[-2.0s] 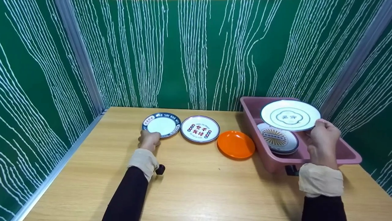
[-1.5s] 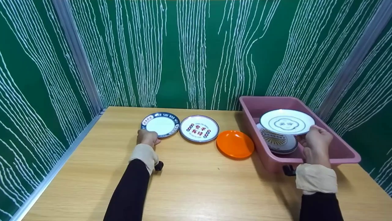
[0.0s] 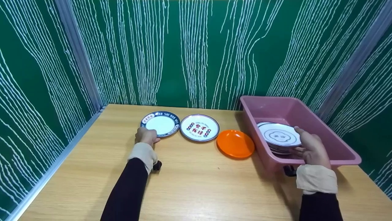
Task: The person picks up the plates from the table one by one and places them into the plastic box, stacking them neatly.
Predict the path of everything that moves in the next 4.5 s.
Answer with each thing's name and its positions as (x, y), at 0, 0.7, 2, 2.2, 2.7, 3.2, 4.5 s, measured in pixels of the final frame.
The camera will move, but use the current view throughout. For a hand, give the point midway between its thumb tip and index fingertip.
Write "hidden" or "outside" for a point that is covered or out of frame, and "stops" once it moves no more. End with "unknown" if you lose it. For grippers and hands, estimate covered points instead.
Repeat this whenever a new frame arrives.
plate with blue lettered rim: (160, 124) (159, 124) (181, 108) (188, 107) (208, 114) (216, 120) (250, 111)
left hand: (157, 132) (152, 130) (174, 112) (180, 111) (197, 117) (205, 123) (199, 126)
right hand: (301, 130) (307, 130) (290, 112) (285, 110) (262, 111) (248, 118) (286, 111)

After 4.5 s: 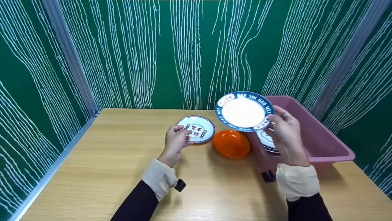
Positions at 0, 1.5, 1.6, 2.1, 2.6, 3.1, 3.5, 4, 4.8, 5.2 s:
plate with blue lettered rim: (244, 111) (276, 126) (276, 127) (276, 131) stops
white plate with red characters: (195, 130) (195, 130) (195, 130) (195, 130) (195, 130) (195, 131) (194, 130) (191, 125) (203, 118) (215, 118)
left hand: (195, 127) (190, 135) (189, 135) (190, 136) (187, 136) (187, 135) (187, 132) (187, 129) (196, 120) (204, 120)
right hand: (280, 110) (306, 127) (305, 128) (299, 130) (300, 128) (301, 126) (306, 128) (305, 127) (301, 118) (291, 111)

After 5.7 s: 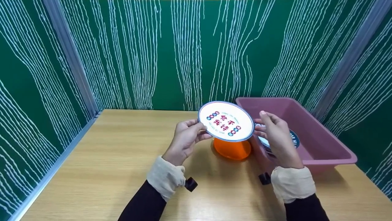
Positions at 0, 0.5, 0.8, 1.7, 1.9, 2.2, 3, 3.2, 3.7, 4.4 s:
white plate with red characters: (226, 122) (232, 122) (238, 121) (271, 121) (276, 122) (282, 126) (279, 133) (279, 134) (278, 135) (275, 135)
orange plate: (232, 148) (232, 148) (232, 148) (232, 148) (232, 148) (232, 148) (232, 148) (232, 148) (232, 146) (229, 140)
left hand: (213, 122) (220, 124) (223, 125) (225, 143) (225, 144) (224, 144) (225, 148) (225, 148) (224, 147) (225, 143)
right hand: (270, 110) (264, 116) (270, 114) (303, 118) (309, 121) (313, 125) (307, 131) (301, 131) (301, 130) (305, 128)

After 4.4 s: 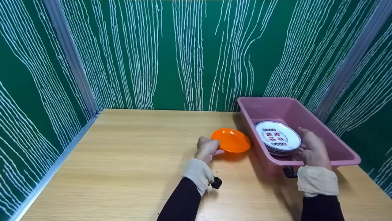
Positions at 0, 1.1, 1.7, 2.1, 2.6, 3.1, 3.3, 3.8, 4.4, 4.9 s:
orange plate: (231, 141) (238, 119) (258, 122) (261, 124) (275, 122) (284, 122) (285, 123) (287, 128) (287, 134) (285, 135)
left hand: (226, 143) (232, 123) (249, 126) (253, 127) (261, 135) (270, 149) (273, 150) stops
right hand: (308, 128) (293, 117) (278, 118) (286, 119) (299, 118) (309, 120) (311, 121) (311, 129) (311, 136) (308, 134)

